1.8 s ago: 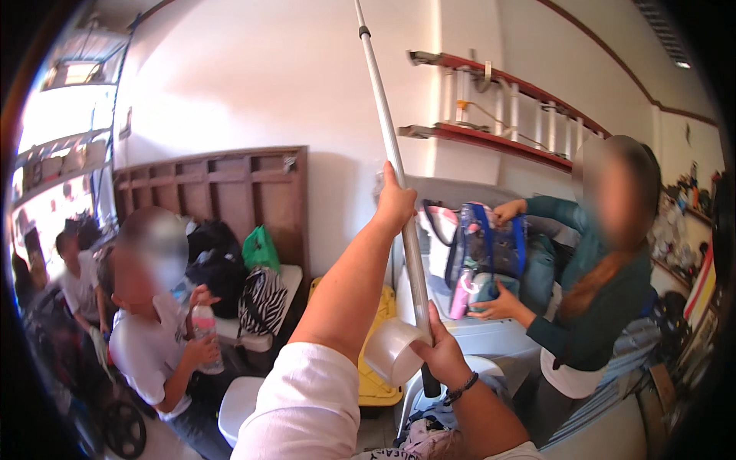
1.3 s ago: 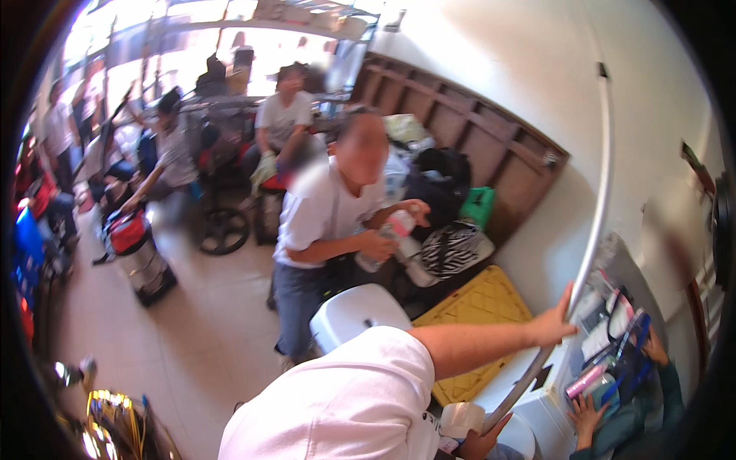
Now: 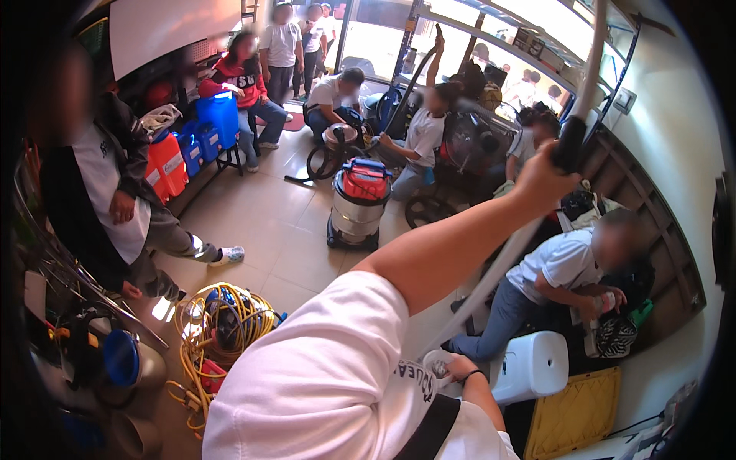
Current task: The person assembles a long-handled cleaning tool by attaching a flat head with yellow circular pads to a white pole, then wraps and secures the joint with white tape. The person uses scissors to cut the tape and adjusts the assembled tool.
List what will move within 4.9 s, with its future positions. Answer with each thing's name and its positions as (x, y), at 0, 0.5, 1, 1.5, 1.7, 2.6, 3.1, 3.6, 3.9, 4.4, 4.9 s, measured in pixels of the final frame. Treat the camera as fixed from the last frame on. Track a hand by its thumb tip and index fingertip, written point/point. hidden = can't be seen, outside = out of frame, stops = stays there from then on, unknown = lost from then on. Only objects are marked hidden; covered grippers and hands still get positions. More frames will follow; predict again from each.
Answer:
long white-poled mop with flat gray head: (569, 144) (414, 122) (372, 77) (303, 68) (293, 70) (277, 57) (292, 55) (335, 66) (352, 72) (343, 89) (351, 135)
roll of white tape: (438, 367) (406, 234) (379, 158) (348, 75) (316, 111) (287, 133) (320, 134) (373, 153) (382, 160) (392, 185) (383, 198)
left hand: (575, 172)/(561, 142) (424, 137)/(409, 126) (376, 67)/(386, 66) (309, 68)/(310, 66) (301, 63)/(302, 62) (290, 62)/(287, 61) (309, 54)/(307, 62) (356, 66)/(345, 70) (385, 80)/(364, 67) (382, 93)/(356, 86) (340, 102)/(306, 104)
right hand: (445, 366)/(441, 362) (414, 213)/(404, 206) (384, 145)/(378, 140) (342, 71)/(329, 71) (316, 103)/(309, 110) (289, 125)/(284, 119) (316, 127)/(314, 122) (363, 143)/(357, 143) (372, 151)/(367, 150) (379, 178)/(374, 177) (369, 189)/(365, 189)

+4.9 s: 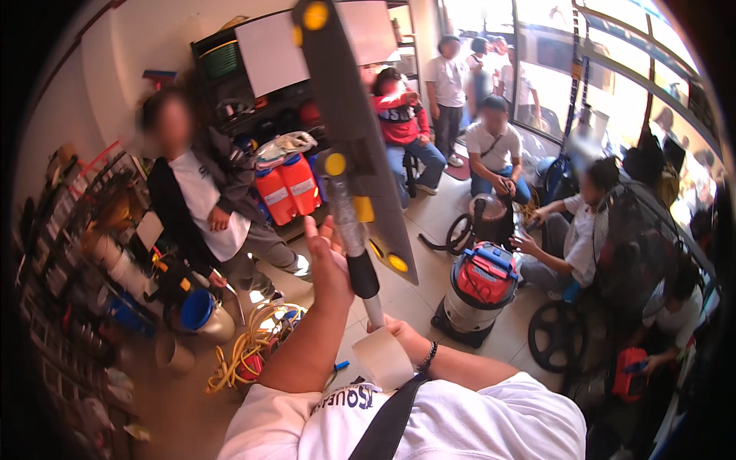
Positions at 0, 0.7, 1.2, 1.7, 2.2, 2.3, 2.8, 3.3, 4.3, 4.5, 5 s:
long white-poled mop with flat gray head: (361, 270) (310, 274) (283, 283) (277, 288) (262, 265) (221, 294) (221, 292) (237, 316) (245, 319) (239, 332) (263, 337)
roll of white tape: (383, 359) (359, 358) (348, 356) (362, 336) (351, 341) (352, 347) (333, 357) (337, 367) (336, 370) (328, 370) (295, 299)
left hand: (308, 238)/(311, 216) (314, 259)/(310, 258) (285, 284)/(278, 268) (259, 285)/(267, 252) (259, 258)/(262, 244) (236, 285)/(263, 256) (302, 318)/(268, 296) (263, 322)/(237, 304) (262, 315)/(249, 308) (250, 324)/(237, 317) (280, 330)/(260, 315)
right hand: (370, 341)/(367, 338) (338, 343)/(334, 337) (330, 345)/(325, 341) (332, 335)/(324, 340) (328, 338)/(320, 340) (330, 348)/(321, 351) (307, 345)/(304, 356) (312, 369)/(309, 372) (321, 371)/(319, 372) (306, 362)/(304, 364) (291, 293)/(281, 299)

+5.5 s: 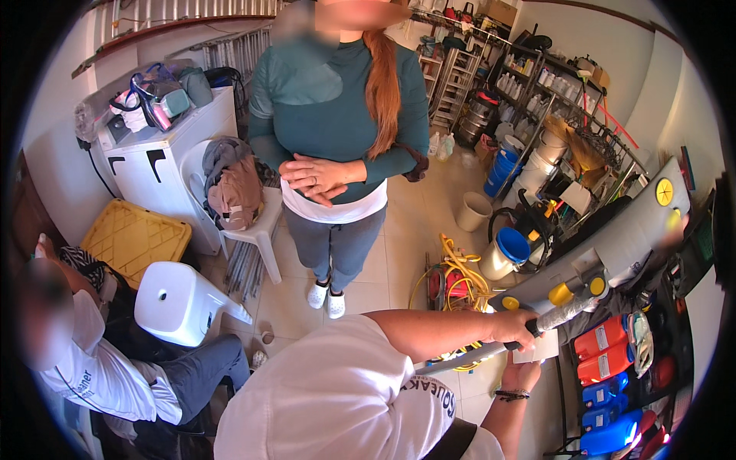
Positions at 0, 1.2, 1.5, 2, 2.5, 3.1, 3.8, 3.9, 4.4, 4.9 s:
long white-poled mop with flat gray head: (527, 331) (534, 359) (528, 366) (517, 337) (522, 321) (526, 317) (436, 197) (417, 176) (339, 105) (330, 87)
roll of white tape: (536, 346) (553, 358) (550, 362) (539, 333) (543, 323) (547, 318) (454, 181) (435, 161) (346, 88) (329, 73)
left hand: (530, 350)/(540, 339) (538, 373)/(540, 358) (530, 378)/(532, 364) (521, 347)/(522, 339) (522, 331)/(526, 324) (529, 326)/(533, 318) (444, 191)/(441, 184) (425, 170)/(422, 162) (341, 97)/(336, 95) (329, 81)/(323, 79)
right hand: (540, 350)/(539, 338) outside outside outside outside (393, 459)/(392, 459) (449, 432)/(445, 434) (452, 414)/(449, 417) (475, 298)/(475, 301) (443, 209)/(444, 209)

